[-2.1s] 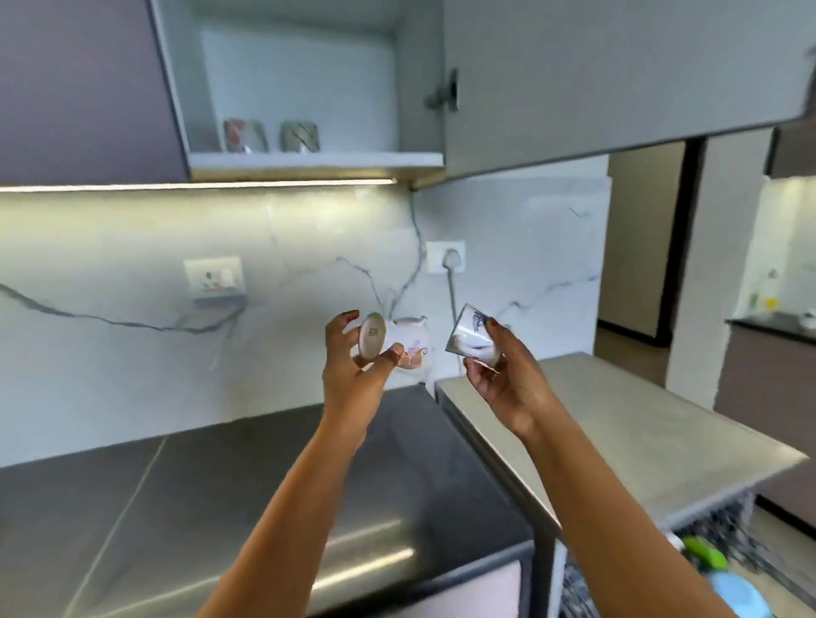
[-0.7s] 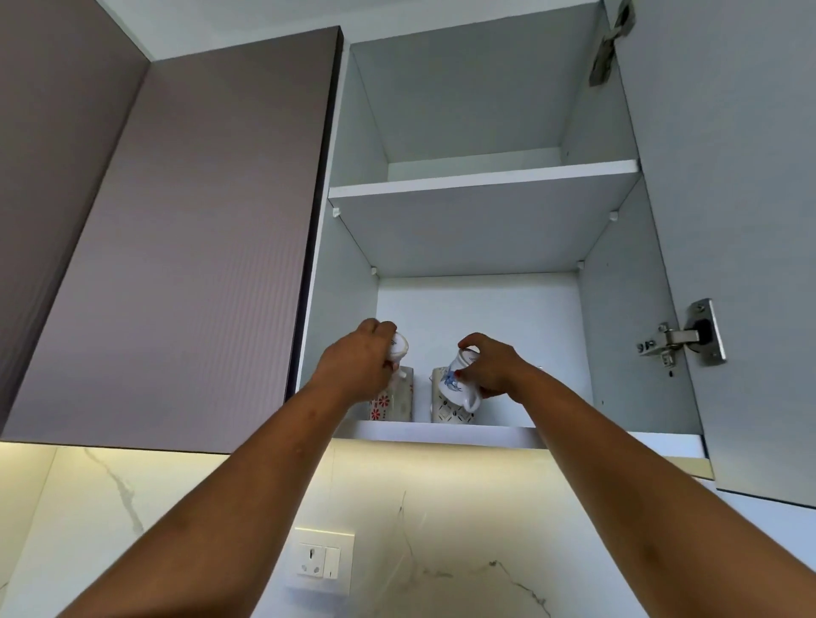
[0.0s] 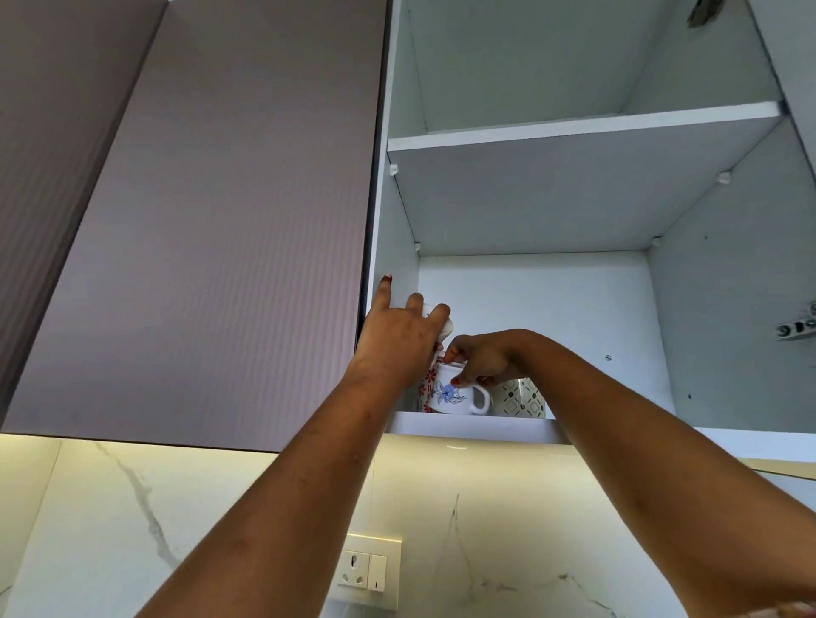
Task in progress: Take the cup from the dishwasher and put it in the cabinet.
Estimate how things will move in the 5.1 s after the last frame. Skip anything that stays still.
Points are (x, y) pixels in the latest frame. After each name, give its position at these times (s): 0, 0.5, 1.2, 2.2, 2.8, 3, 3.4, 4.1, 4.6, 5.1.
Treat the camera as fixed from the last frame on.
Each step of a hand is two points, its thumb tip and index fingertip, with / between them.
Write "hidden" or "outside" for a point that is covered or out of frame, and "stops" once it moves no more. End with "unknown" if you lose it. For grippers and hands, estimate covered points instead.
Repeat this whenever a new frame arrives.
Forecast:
white mug with pink and orange print: (441, 330) (443, 326) (497, 349) (478, 388) stops
small white cup with blue flower: (454, 390) (435, 394) (433, 395) stops
left hand: (437, 336)/(441, 300) (434, 338)/(441, 292) (501, 335)/(481, 299) (419, 374)/(438, 350) (465, 361)/(474, 356) (456, 350)/(465, 351) (457, 340)/(470, 341) outside unknown
right hand: (456, 384)/(446, 365) (438, 386)/(427, 359) (485, 364)/(490, 322) (485, 392)/(463, 372) (470, 367)/(476, 369) (469, 365)/(472, 370) (508, 308)/(499, 331) outside unknown

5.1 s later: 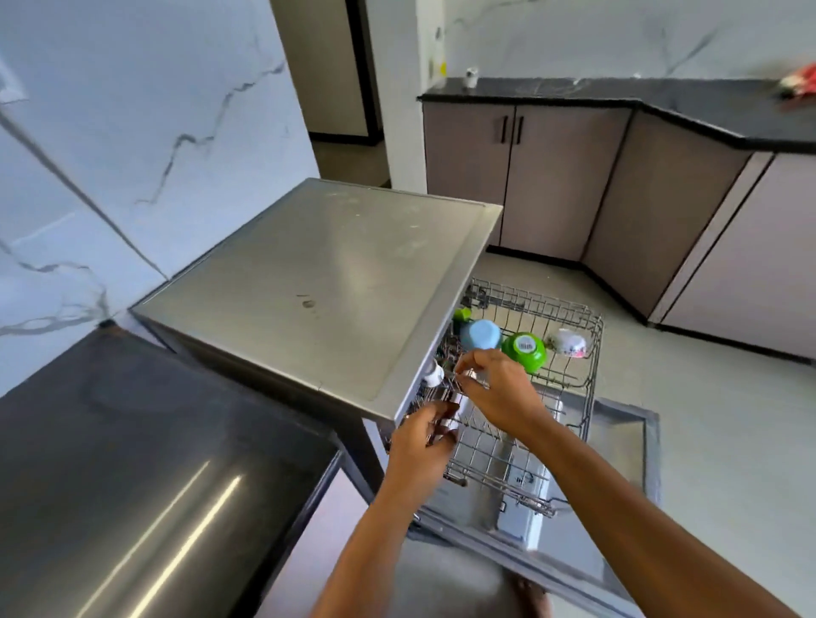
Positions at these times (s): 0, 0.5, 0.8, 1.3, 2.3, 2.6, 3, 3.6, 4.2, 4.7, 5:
small white cup with blue flower: (433, 375) (433, 375) hidden hidden (405, 404) (9, 427) hidden hidden hidden hidden hidden
left hand: (456, 434)/(464, 407) (453, 412)/(452, 395) (435, 388)/(432, 384) (435, 392)/(433, 391) (420, 428)/(404, 387) outside unknown
right hand: (460, 377)/(454, 370) (469, 380)/(455, 365) (441, 374)/(431, 352) (431, 369)/(425, 356) (422, 441)/(397, 355) outside/(12, 352) unknown

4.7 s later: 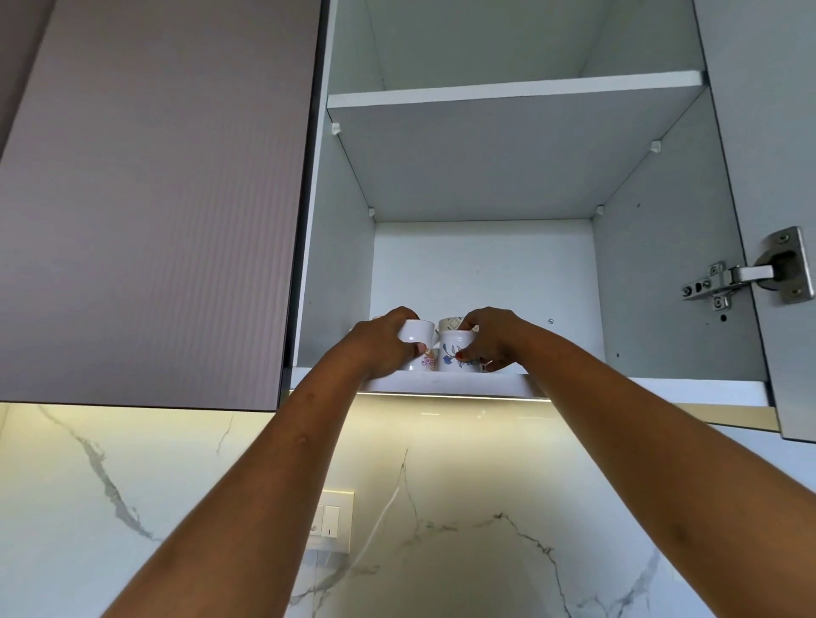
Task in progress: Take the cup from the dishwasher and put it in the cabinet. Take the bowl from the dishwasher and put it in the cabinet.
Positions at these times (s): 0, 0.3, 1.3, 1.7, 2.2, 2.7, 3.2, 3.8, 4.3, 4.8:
left hand: (425, 342)/(418, 321) (422, 343)/(415, 324) (407, 310)/(399, 283) (522, 507)/(505, 425) unknown
right hand: (456, 359)/(462, 337) (461, 364)/(461, 338) (470, 358)/(463, 323) (551, 485)/(516, 424) unknown

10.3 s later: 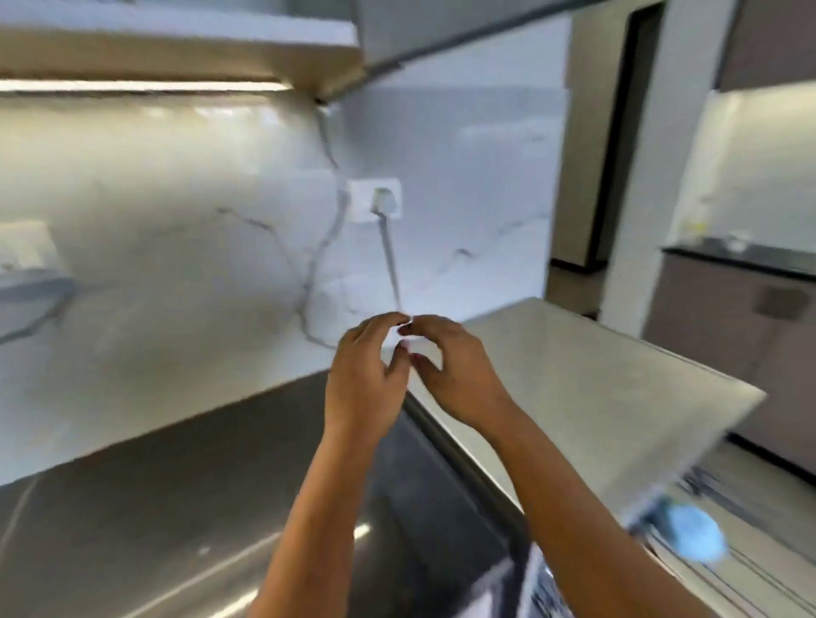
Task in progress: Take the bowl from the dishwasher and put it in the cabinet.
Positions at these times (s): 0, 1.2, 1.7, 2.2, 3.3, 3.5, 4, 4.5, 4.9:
light blue bowl: (691, 531) (691, 531) (686, 523) (702, 600) (272, 466) (254, 217) outside outside outside
left hand: (400, 344)/(408, 316) (718, 564)/(710, 545) (682, 564)/(678, 545) (674, 594)/(681, 587) (172, 498)/(213, 431) (156, 198)/(150, 142) outside outside outside
right hand: (413, 354)/(397, 331) (767, 590)/(743, 546) (692, 556)/(680, 500) (729, 617)/(725, 560) (349, 542)/(317, 518) (326, 289)/(261, 227) outside outside outside

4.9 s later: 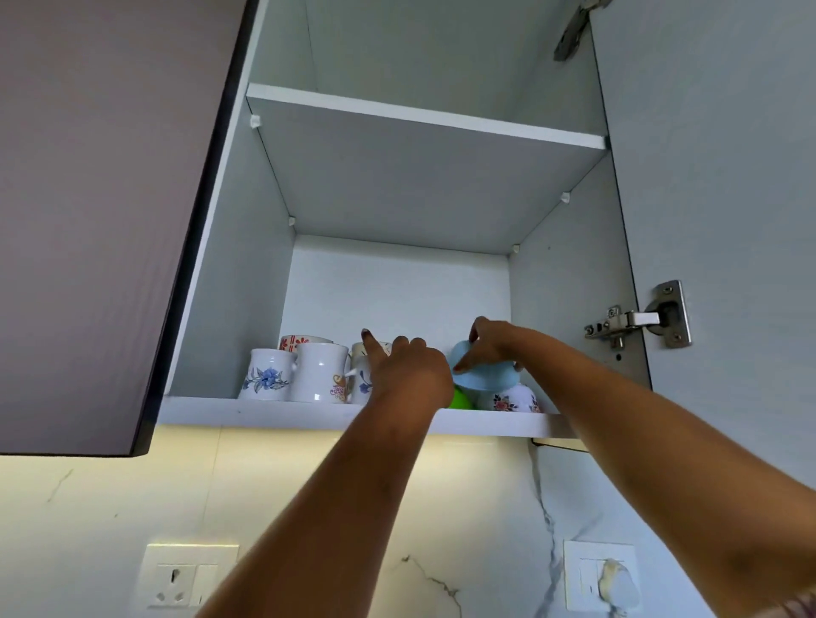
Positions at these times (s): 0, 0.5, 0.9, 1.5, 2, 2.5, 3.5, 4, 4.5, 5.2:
left hand: (430, 373)/(425, 362) (430, 379)/(423, 371) (432, 381)/(421, 370) (451, 341)/(463, 336) outside unknown
right hand: (451, 367)/(475, 334) (458, 356)/(469, 345) (484, 361)/(472, 349) (467, 356)/(455, 333) outside unknown

